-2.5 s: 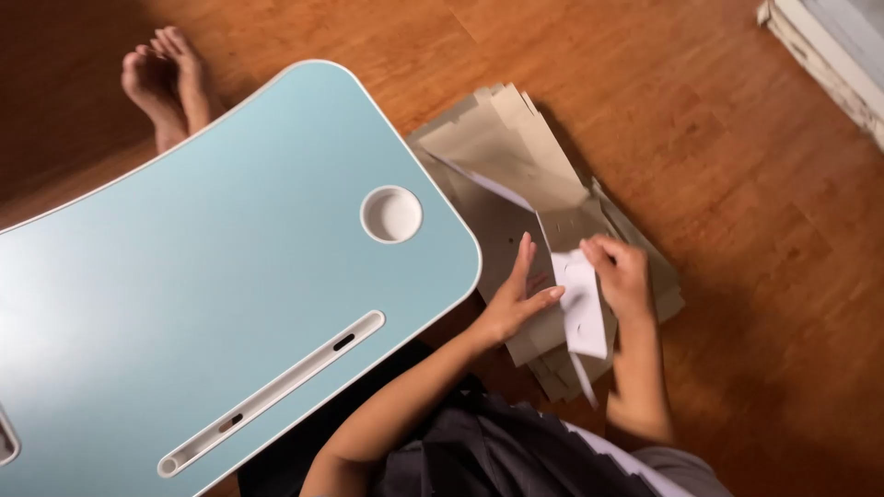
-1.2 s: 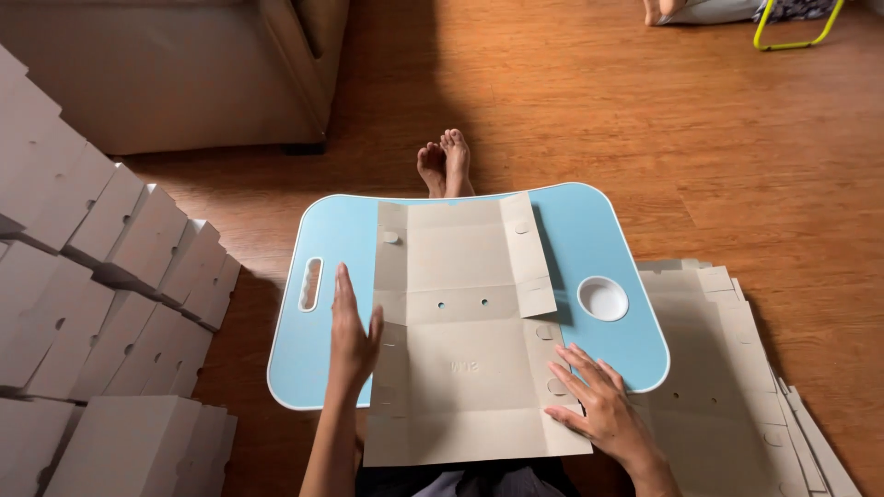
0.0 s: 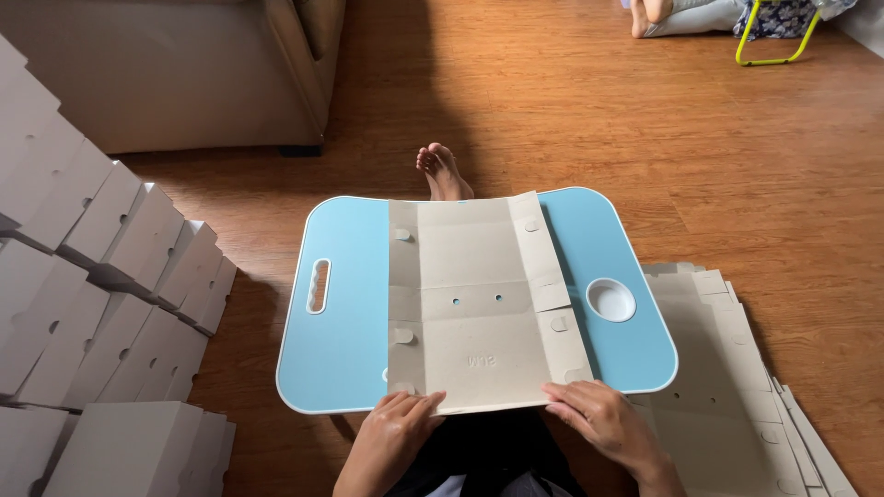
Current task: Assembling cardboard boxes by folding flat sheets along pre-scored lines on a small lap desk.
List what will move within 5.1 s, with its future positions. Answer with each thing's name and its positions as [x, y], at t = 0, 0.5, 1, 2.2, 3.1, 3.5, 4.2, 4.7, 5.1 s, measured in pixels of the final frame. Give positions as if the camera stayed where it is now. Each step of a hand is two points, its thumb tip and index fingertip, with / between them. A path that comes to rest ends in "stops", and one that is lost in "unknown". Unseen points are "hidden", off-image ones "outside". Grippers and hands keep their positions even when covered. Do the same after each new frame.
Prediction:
left hand: [437, 421]/[438, 393] [426, 382]/[430, 348] [493, 433]/[493, 382] [431, 412]/[439, 371] [421, 343]/[377, 293] [415, 332]/[378, 296] [455, 347]/[456, 313] [457, 347]/[448, 311] [456, 346]/[448, 310]
right hand: [551, 410]/[546, 389] [542, 373]/[541, 352] [490, 426]/[488, 373] [562, 411]/[553, 363] [583, 310]/[579, 299] [573, 308]/[578, 288] [517, 330]/[502, 312] [489, 280]/[477, 258] [503, 247]/[498, 224]

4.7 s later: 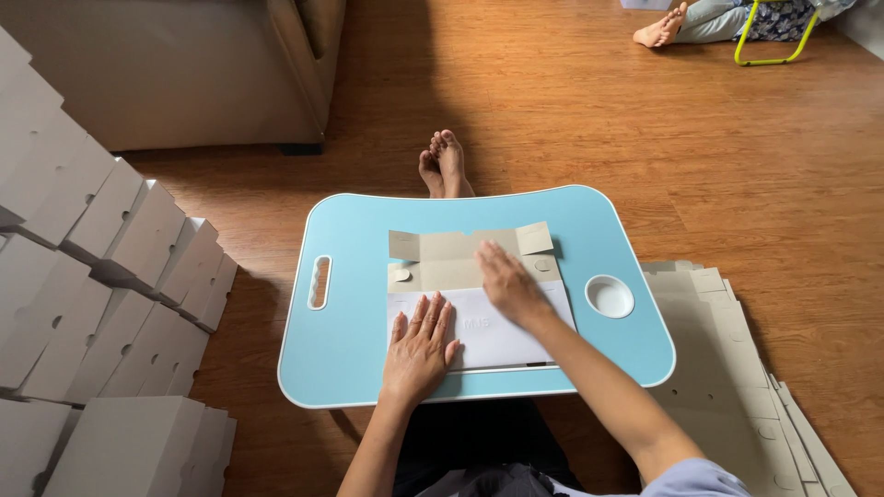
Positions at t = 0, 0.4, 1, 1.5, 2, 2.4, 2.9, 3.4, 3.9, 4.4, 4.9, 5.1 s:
left hand: [456, 342]/[447, 306] [455, 341]/[447, 305] [499, 302]/[509, 276] [483, 284]/[488, 256] [453, 276]/[449, 266] [447, 273]/[441, 269] [391, 264]/[388, 250] [480, 267]/[476, 237] [459, 258]/[446, 235] [450, 256]/[435, 232] [444, 255]/[431, 233] [433, 253]/[423, 231]
right hand: [488, 274]/[476, 252] [502, 241]/[497, 218] [492, 232]/[493, 216] [487, 224]/[499, 216] [488, 228]/[503, 238] [486, 251]/[492, 249] [487, 269]/[487, 262] [493, 271]/[486, 260] [492, 259]/[503, 237] [469, 263]/[476, 238] [509, 253]/[523, 232] [520, 251]/[535, 231]

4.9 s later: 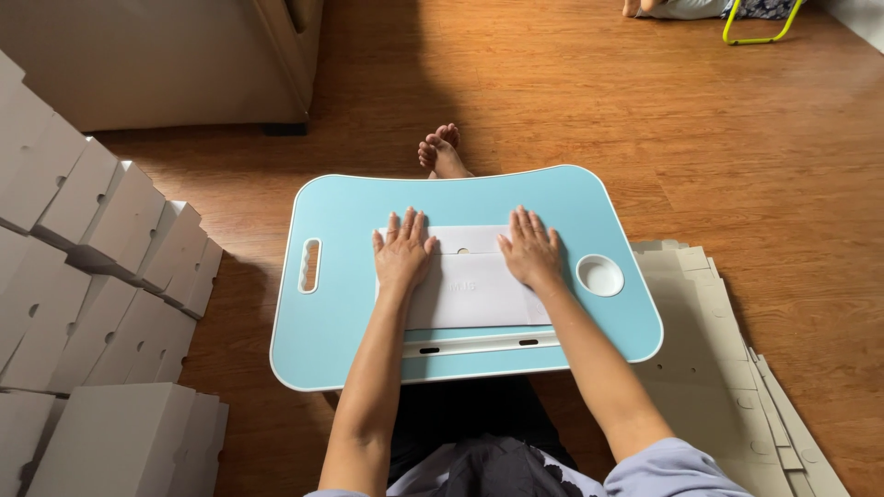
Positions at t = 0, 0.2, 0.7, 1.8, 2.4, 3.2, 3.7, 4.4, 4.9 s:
left hand: [434, 237]/[421, 215] [423, 235]/[412, 213] [411, 231]/[396, 214] [429, 229]/[409, 224] [429, 224]/[411, 221] [484, 270]/[499, 241] [476, 258]/[472, 230] [455, 247]/[447, 220] [405, 260]/[395, 234]
right hand: [500, 235]/[513, 214] [510, 233]/[525, 213] [526, 230]/[528, 213] [515, 222]/[531, 214] [524, 216]/[541, 202] [524, 222]/[534, 208] stops

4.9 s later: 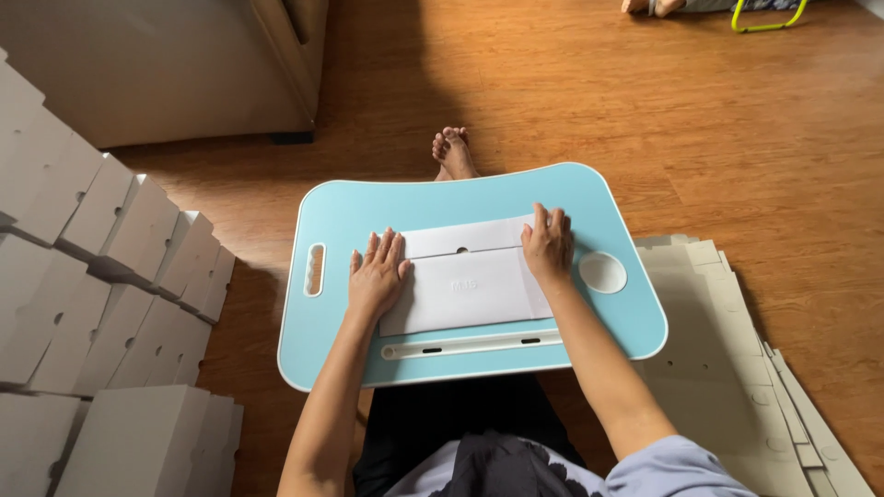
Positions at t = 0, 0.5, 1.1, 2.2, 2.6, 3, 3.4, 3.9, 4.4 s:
white and tan cardboard box blank: [466, 275] [467, 273] [464, 275] [472, 280] [473, 291] [468, 293] [467, 295] [468, 302] [470, 308]
left hand: [408, 261]/[399, 236] [407, 260]/[396, 235] [407, 262]/[396, 237] [405, 308]/[389, 265] [401, 304]/[393, 268] [396, 302]/[385, 265] [396, 303]/[382, 266] [394, 302]/[368, 261] [394, 306]/[374, 264]
right hand: [525, 227]/[535, 205] [416, 271]/[414, 250] [492, 248]/[507, 225] [537, 250]/[548, 219] [539, 290]/[554, 254] [537, 296]/[551, 258] [538, 297]/[550, 259] [542, 298]/[558, 258] [550, 297]/[565, 259]

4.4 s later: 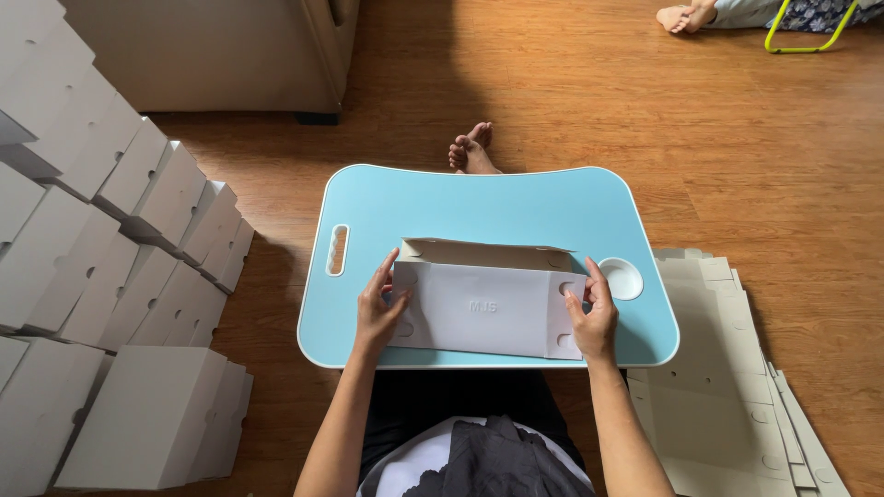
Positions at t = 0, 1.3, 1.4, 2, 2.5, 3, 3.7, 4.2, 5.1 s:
white and tan cardboard box blank: [488, 300] [488, 278] [488, 275] [487, 272] [488, 272] [490, 269] [487, 271] [486, 271] [480, 270]
left hand: [412, 292]/[396, 249] [397, 359]/[418, 341] [394, 363]/[420, 340] [418, 359]/[419, 323] [405, 357]/[417, 316] [408, 369]/[411, 359] [412, 361]/[417, 362] [419, 359]/[421, 311] [458, 382]/[471, 349]
right hand: [568, 295]/[586, 259] [585, 364]/[562, 339] [585, 365]/[559, 336] [566, 355]/[559, 331] [567, 351]/[579, 314] [591, 360]/[580, 343] [580, 356]/[602, 315] [543, 387]/[559, 333] [544, 381]/[527, 358]

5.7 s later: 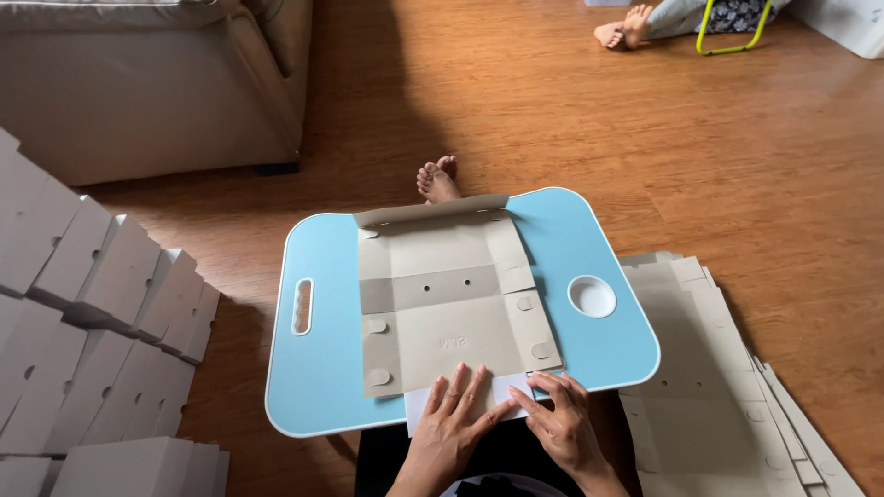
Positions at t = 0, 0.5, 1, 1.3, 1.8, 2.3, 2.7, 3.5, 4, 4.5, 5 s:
left hand: [482, 433]/[514, 398] [482, 432]/[515, 399] [488, 428]/[514, 402] [489, 430]/[513, 403] [489, 431]/[514, 403] [486, 431]/[501, 401] [384, 378]/[374, 336] [416, 374]/[415, 348] [427, 363]/[428, 341] [454, 356]/[446, 322] [491, 366]/[485, 328]
right hand: [530, 415]/[511, 391] [557, 377]/[561, 350] [524, 361]/[525, 327] [499, 356]/[491, 331] [498, 349]/[492, 335] [493, 340]/[488, 330] [496, 344]/[484, 322] [495, 346]/[482, 321] [495, 346]/[483, 322] [494, 339]/[484, 323] [496, 341]/[489, 334]

